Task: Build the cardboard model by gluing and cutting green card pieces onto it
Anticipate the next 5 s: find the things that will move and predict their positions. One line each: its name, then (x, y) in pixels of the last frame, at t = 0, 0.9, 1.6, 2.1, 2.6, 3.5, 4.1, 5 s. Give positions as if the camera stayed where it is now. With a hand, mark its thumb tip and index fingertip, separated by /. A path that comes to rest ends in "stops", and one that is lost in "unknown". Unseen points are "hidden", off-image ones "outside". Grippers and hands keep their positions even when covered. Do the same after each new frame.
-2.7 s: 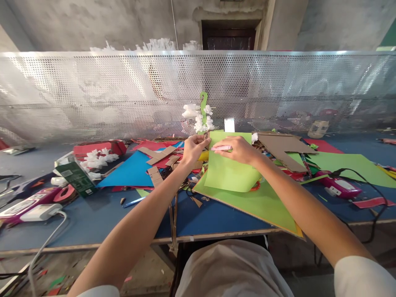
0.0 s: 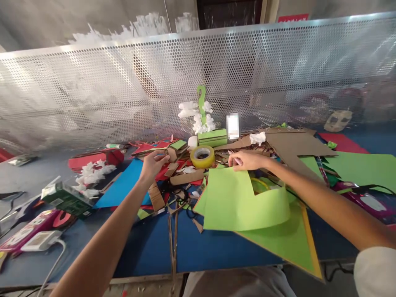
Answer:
L-shaped light green card sheet: (238, 202) (221, 202) (229, 228) (214, 232) (220, 207) (246, 193) stops
pink pen: (236, 159) (245, 156) (241, 154) (237, 165) (275, 144) (252, 149) (234, 163) (235, 164)
scissors with red and yellow handles: (263, 184) (263, 184) (263, 184) (252, 195) (291, 171) hidden (278, 168) (278, 168)
left hand: (173, 157)/(166, 155) (200, 190)/(209, 191) (205, 186)/(209, 183) (205, 183)/(207, 185) (205, 166)/(201, 171) (215, 174)/(217, 173) (210, 179)/(220, 177) (208, 179)/(219, 177)
right hand: (235, 169)/(233, 167) (252, 168)/(244, 164) (243, 170)/(241, 166) (239, 186)/(235, 176) (276, 159)/(273, 155) (240, 152)/(237, 151) (226, 165)/(230, 167) (227, 166)/(230, 168)

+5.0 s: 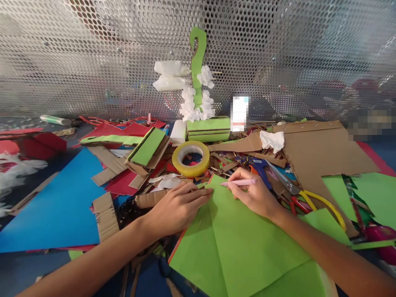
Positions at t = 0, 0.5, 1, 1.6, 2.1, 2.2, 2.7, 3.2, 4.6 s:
L-shaped light green card sheet: (254, 237) (254, 238) (254, 238) (253, 239) (254, 239) (254, 238) (254, 238) (254, 237) (233, 186)
pink pen: (239, 182) (240, 183) (241, 185) (242, 186) (243, 188) (242, 190) (243, 190) (247, 182) (247, 179)
left hand: (198, 202)/(214, 198) (198, 200)/(212, 198) (199, 200)/(211, 198) (198, 200)/(213, 197) (197, 200)/(212, 197) (196, 200)/(212, 197) (197, 200)/(212, 198) (198, 200)/(211, 198) (205, 210)/(193, 211)
right hand: (228, 186)/(232, 187) (229, 187)/(233, 188) (230, 191)/(235, 192) (231, 193)/(235, 194) (231, 196)/(236, 197) (232, 198)/(238, 200) (232, 198)/(238, 200) (234, 183)/(229, 185) (231, 180)/(215, 170)

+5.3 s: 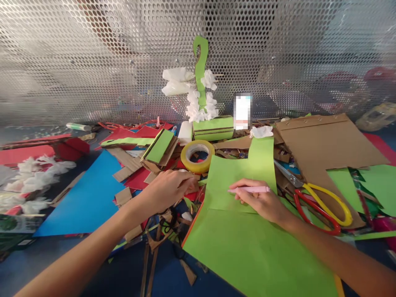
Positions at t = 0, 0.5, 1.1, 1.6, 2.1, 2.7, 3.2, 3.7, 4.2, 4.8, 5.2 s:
L-shaped light green card sheet: (238, 179) (239, 179) (237, 178) (237, 178) (237, 178) (237, 178) (237, 178) (237, 178) (237, 178) (218, 164) (201, 147)
pink pen: (250, 190) (251, 190) (251, 190) (250, 190) (250, 192) (249, 193) (250, 195) (249, 190) (250, 190) (262, 223) (239, 206)
left hand: (193, 179)/(196, 184) (218, 188)/(205, 192) (202, 181)/(191, 190) (198, 184)/(192, 188) (199, 183)/(192, 186) (198, 179)/(193, 182) (196, 180)/(193, 181) (196, 178)/(195, 181) (206, 183)/(203, 170) (189, 170)/(161, 121) (181, 162)/(149, 139)
right hand: (235, 191)/(230, 193) (236, 189)/(230, 192) (234, 194)/(237, 196) (234, 195)/(236, 197) (234, 199)/(237, 202) (234, 200)/(237, 203) (233, 201)/(237, 204) (234, 196)/(238, 197) (235, 199)/(239, 201) (253, 220)/(237, 219) (229, 181)/(222, 157)

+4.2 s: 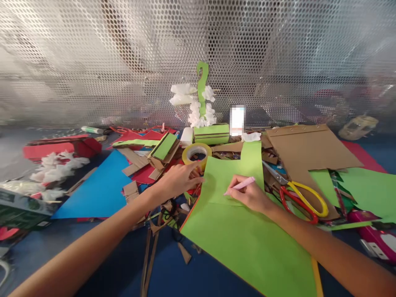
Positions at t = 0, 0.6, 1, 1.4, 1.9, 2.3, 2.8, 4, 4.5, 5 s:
L-shaped light green card sheet: (230, 175) (212, 158) (199, 145) (206, 145) (205, 152) (191, 151) (186, 165) (185, 147) (182, 145) (148, 139)
pink pen: (241, 185) (248, 208) (230, 196) stops
scissors with red and yellow handles: (290, 190) (290, 190) (290, 190) (290, 190) (290, 190) (290, 190) (290, 190) (289, 190) (291, 180) (235, 179)
left hand: (203, 179)/(200, 169) (189, 161)/(169, 124) (182, 156)/(157, 139) (175, 167)/(162, 137) (178, 184)/(182, 152) (185, 167)/(174, 144) unknown
right hand: (227, 191)/(231, 194) (241, 207)/(228, 206) (221, 173)/(217, 156) (230, 145)/(231, 131) (230, 150)/(227, 134) (223, 149)/(221, 131) (220, 153)/(216, 148) (294, 200)/(289, 186) (288, 182)/(288, 174) (223, 194)/(226, 182)

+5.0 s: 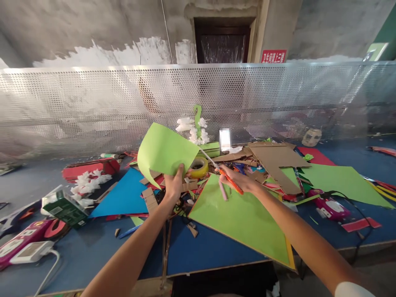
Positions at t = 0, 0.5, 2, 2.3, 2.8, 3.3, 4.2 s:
L-shaped light green card sheet: (166, 151) (171, 152) (181, 151) (180, 151) (179, 152) (184, 153) (185, 155)
scissors with red and yellow handles: (224, 174) (223, 181) (224, 180) (223, 181) (221, 181) (221, 182) hidden
left hand: (184, 163)/(182, 163) (191, 166)/(188, 166) (195, 168)/(194, 169) (195, 167)/(193, 169) (195, 168)/(194, 170) (196, 169)/(195, 169) (198, 170)/(197, 173)
right hand: (215, 179)/(218, 176) (217, 185)/(218, 183) (217, 183)/(222, 184) (217, 183)/(223, 184) (215, 182)/(221, 184) (216, 180)/(219, 183) unknown

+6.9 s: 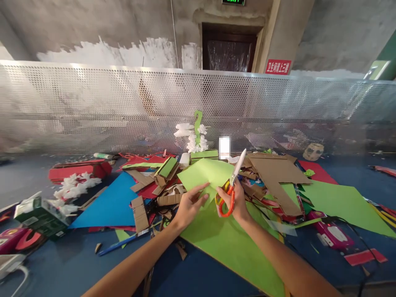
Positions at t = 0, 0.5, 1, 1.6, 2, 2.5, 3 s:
L-shaped light green card sheet: (205, 174) (187, 165) (185, 167) (188, 167) stops
scissors with red and yellow handles: (230, 188) (230, 196) (227, 199) (223, 199) stops
left hand: (208, 195)/(208, 185) (191, 182)/(187, 168) (194, 182)/(189, 169) (195, 186)/(191, 170) stops
right hand: (215, 188)/(224, 183) (225, 205)/(222, 201) (221, 205)/(221, 205) (215, 205)/(220, 205) stops

